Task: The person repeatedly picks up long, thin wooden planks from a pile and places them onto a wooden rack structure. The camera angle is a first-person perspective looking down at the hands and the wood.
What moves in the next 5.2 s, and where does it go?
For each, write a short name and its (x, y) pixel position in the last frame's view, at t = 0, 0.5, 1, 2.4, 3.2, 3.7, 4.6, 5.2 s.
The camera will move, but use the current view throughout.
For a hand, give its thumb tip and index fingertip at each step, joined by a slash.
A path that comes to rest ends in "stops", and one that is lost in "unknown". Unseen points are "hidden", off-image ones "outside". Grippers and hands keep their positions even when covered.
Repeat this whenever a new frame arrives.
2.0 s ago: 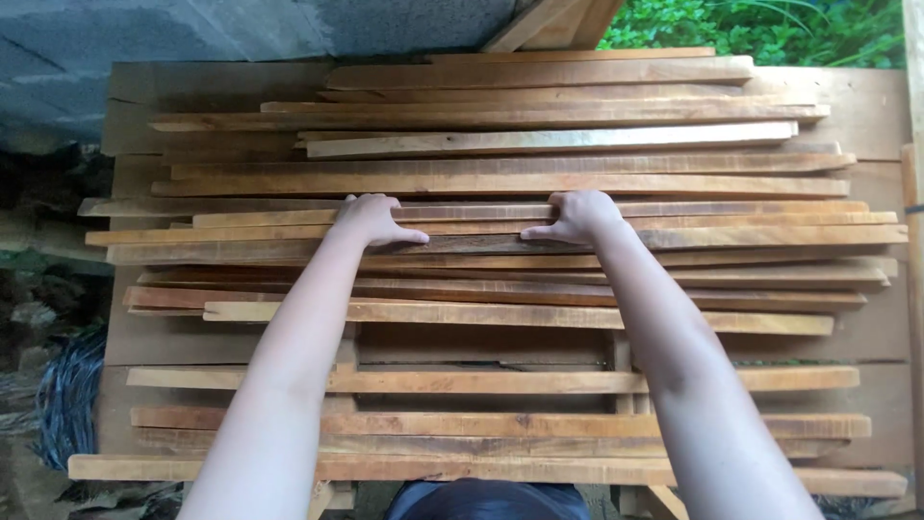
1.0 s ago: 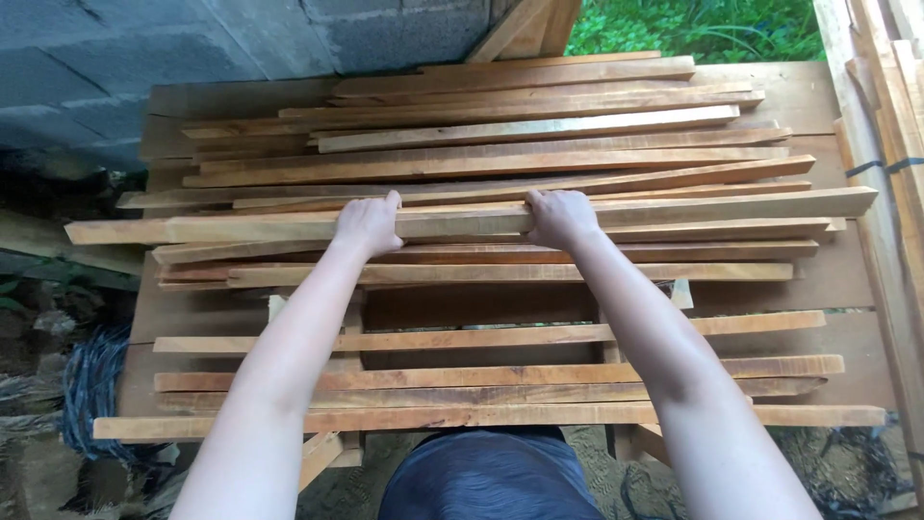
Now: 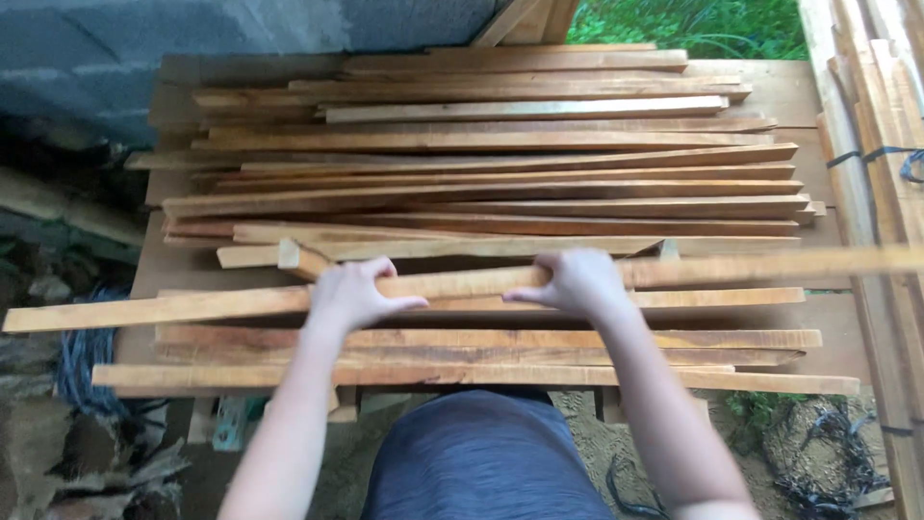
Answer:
long golden wooden plank: (469, 283) (468, 341) (470, 352) (469, 354) (470, 349) stops
left hand: (419, 304)/(390, 286) (424, 349)/(410, 331) (419, 360)/(409, 340) (449, 376)/(433, 328) (450, 374)/(435, 328) (451, 373)/(436, 326) (451, 373)/(443, 335) (442, 377)/(440, 337)
right hand: (508, 300)/(539, 277) (501, 357)/(511, 333) (500, 362)/(507, 341) (478, 366)/(487, 344) (470, 358)/(476, 341) (470, 358)/(477, 340) (471, 360)/(480, 340) (482, 379)/(477, 333)

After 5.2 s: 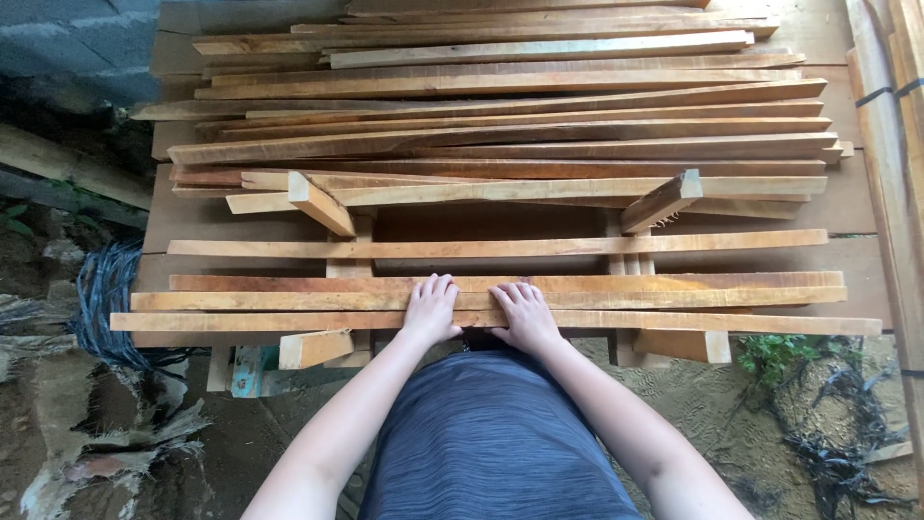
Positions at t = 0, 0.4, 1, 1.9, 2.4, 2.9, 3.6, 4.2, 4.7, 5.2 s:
light orange wooden plank: (498, 247) (498, 247) (498, 247) (494, 248) (490, 279) (494, 281) (500, 284) (493, 273) (491, 272) (500, 273)
left hand: (457, 332)/(454, 293) (457, 332)/(455, 293) (449, 329)/(456, 291) (440, 271)/(437, 245) (450, 304)/(437, 276) (463, 303)/(447, 273) (461, 309)/(445, 280) (458, 307)/(443, 264) (458, 308)/(439, 269) (471, 324)/(462, 290)
right hand: (497, 333)/(492, 287) (494, 334)/(492, 287) (479, 301)/(505, 282) (517, 265)/(517, 243) (514, 286)/(519, 271) (509, 289)/(514, 273) (500, 299)/(516, 282) (497, 286)/(500, 265) (495, 285)/(498, 263) (493, 278)/(503, 266)

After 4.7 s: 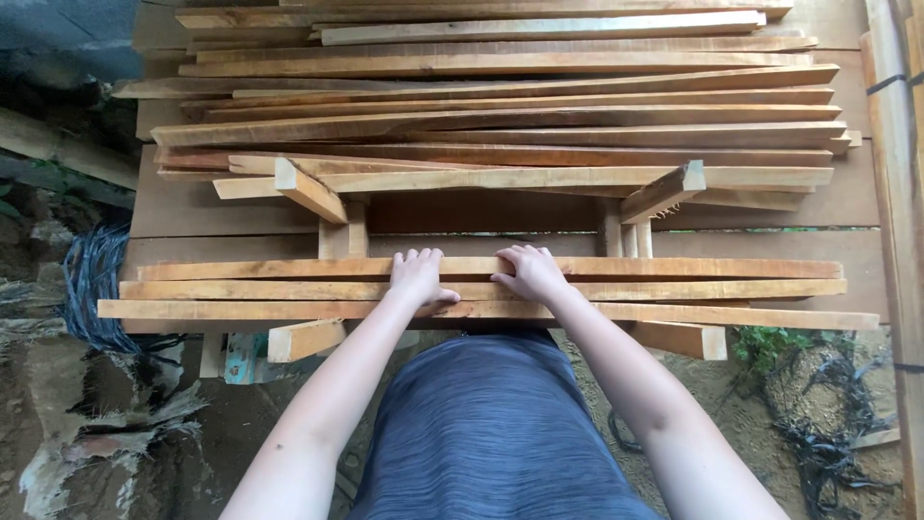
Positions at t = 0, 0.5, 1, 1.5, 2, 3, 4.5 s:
left hand: (457, 301)/(438, 261) (470, 318)/(461, 283) (469, 319)/(461, 287) (466, 319)/(446, 265) (462, 328)/(445, 267) (463, 325)/(446, 263) (437, 127)/(418, 79)
right hand: (495, 279)/(498, 256) (493, 272)/(503, 259) (495, 280)/(504, 261) (489, 285)/(496, 266) (473, 288)/(499, 278) (472, 273)/(499, 271) (529, 119)/(544, 65)

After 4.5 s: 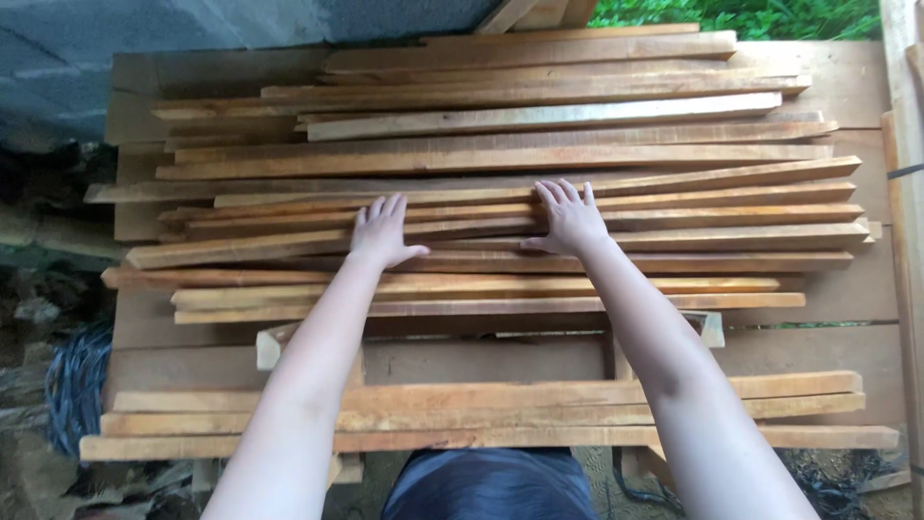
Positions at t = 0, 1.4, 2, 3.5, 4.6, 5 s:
orange plank with dark stained middle: (505, 221) (496, 345) (478, 414) (469, 470) (489, 440) (477, 382)
bowed brown wooden plank: (484, 227) (489, 271) stops
left hand: (425, 252)/(403, 197) (416, 358)/(376, 336) (423, 428)/(393, 404) (458, 484)/(443, 417) (459, 451)/(451, 393) (441, 382)/(440, 360)
right hand: (524, 247)/(538, 185) (544, 364)/(565, 334) (518, 420)/(530, 393) (500, 468)/(503, 445) (501, 439)/(504, 416) (490, 386)/(493, 362)

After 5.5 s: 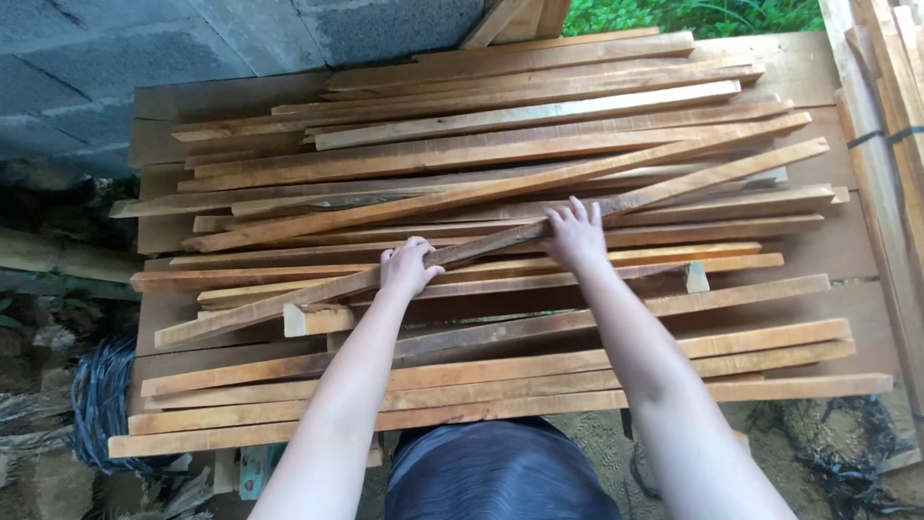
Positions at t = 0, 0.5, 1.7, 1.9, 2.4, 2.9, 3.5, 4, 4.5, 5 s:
bowed brown wooden plank: (495, 241) (480, 250) (488, 406) (486, 406) (482, 401) (482, 401) (478, 406) (476, 399) (490, 400) (497, 398)
left hand: (440, 271)/(434, 253) (392, 283)/(393, 259) (473, 372)/(448, 354) (468, 366)/(449, 352) (461, 363)/(448, 350) (462, 366)/(449, 350) (469, 369)/(446, 354) (469, 371)/(448, 353) (470, 395)/(456, 352) (457, 411)/(454, 388)
right hand: (543, 249)/(548, 212) (571, 248)/(577, 227) (480, 417)/(499, 402) (474, 418)/(498, 404) (484, 364)/(502, 346) (488, 365)/(496, 344) (482, 421)/(497, 404) (484, 413)/(484, 392) (484, 377)/(498, 348) (466, 373)/(499, 357)

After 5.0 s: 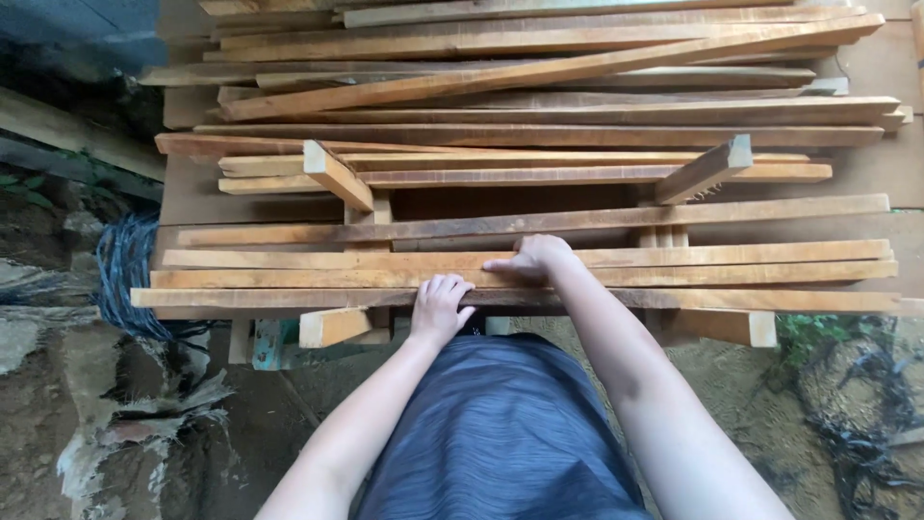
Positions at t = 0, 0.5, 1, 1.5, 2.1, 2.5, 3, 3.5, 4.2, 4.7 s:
orange plank with dark stained middle: (527, 222) (530, 219) (503, 221) (508, 270) (511, 277) (512, 277) (504, 268) (510, 262) (509, 284) (521, 275)
left hand: (471, 312)/(470, 289) (463, 256)/(454, 264) (436, 243)/(426, 224) (479, 301)/(461, 246) (497, 275)/(461, 254) (490, 251)/(464, 256) (483, 251)/(462, 259) (481, 251)/(469, 255) (482, 262)/(467, 263) (490, 251)/(465, 253)
right hand: (484, 267)/(517, 264) (520, 238)/(529, 206) (536, 243)/(541, 220) (514, 289)/(516, 264) (514, 287)/(514, 263) (511, 269)/(526, 267) (509, 248)/(529, 255) (509, 244)/(526, 254) (512, 270)/(524, 251) (515, 289)/(525, 268)

